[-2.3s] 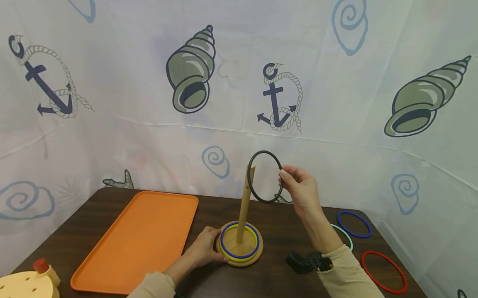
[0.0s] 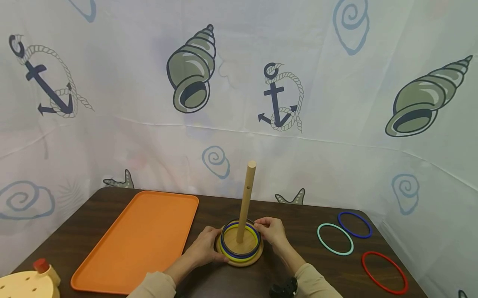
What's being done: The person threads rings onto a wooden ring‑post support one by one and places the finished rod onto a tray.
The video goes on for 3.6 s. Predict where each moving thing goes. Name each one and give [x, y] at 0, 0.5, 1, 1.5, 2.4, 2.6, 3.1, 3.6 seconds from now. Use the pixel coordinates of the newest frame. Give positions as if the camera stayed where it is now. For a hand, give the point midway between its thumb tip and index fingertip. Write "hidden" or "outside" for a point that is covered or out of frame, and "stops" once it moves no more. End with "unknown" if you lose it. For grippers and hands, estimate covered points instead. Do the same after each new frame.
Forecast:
right hand: [248, 225] [248, 226] [248, 227] [264, 224] [348, 232] [370, 241] [398, 260] [398, 269]

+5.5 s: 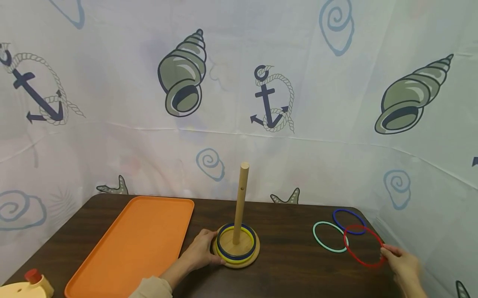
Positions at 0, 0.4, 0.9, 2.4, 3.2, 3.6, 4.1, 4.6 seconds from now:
red ring: [365, 247] [340, 227] [308, 206] [247, 186] [244, 227] [240, 238] stops
right hand: [371, 249] [347, 226] [315, 200] [255, 175] [250, 215] [246, 224] stops

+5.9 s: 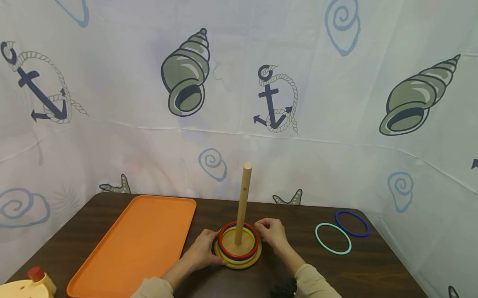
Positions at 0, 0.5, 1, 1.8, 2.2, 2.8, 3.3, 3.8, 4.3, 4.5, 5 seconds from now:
mint green ring: [333, 238] [333, 238] [333, 238] [333, 238] [333, 238] [334, 238] [335, 239] [333, 238] [318, 225] [311, 216] [300, 196]
right hand: [249, 225] [285, 221] [332, 228] [344, 238] [343, 239] [344, 239] [346, 241] [343, 237] [328, 222] [321, 213] [307, 190]

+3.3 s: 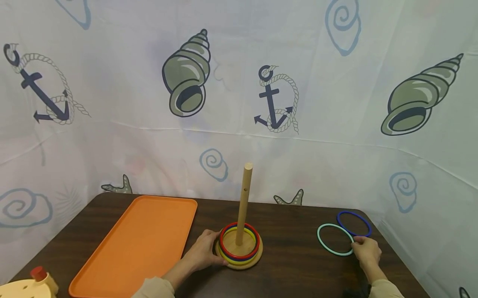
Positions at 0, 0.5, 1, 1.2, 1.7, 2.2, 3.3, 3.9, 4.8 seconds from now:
mint green ring: [336, 239] [334, 239] [320, 225] [313, 217] [301, 196] [284, 183] [251, 193] [251, 213] [242, 233]
right hand: [347, 241] [345, 238] [330, 222] [322, 213] [308, 191] [290, 176] [259, 183] [257, 202] [249, 219]

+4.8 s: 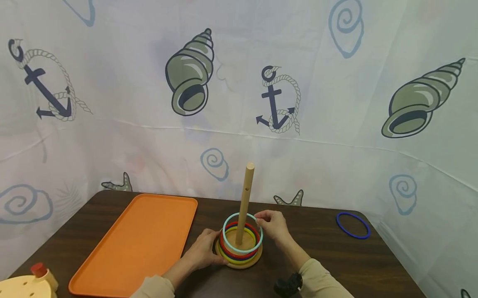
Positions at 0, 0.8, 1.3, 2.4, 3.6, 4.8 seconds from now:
right hand: [249, 219] [247, 222] [247, 223] [246, 226] [277, 218] [354, 231]

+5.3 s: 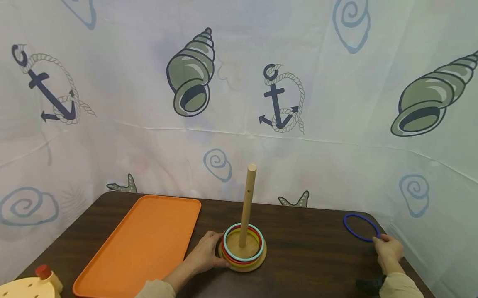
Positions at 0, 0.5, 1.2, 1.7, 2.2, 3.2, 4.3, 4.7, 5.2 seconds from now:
blue ring: [362, 228] [362, 228] [360, 228] [357, 234] [357, 235] [351, 235] [321, 205] [307, 188] [282, 180]
right hand: [371, 237] [371, 237] [370, 237] [369, 237] [367, 237] [360, 233] [326, 197] [312, 180] [285, 169]

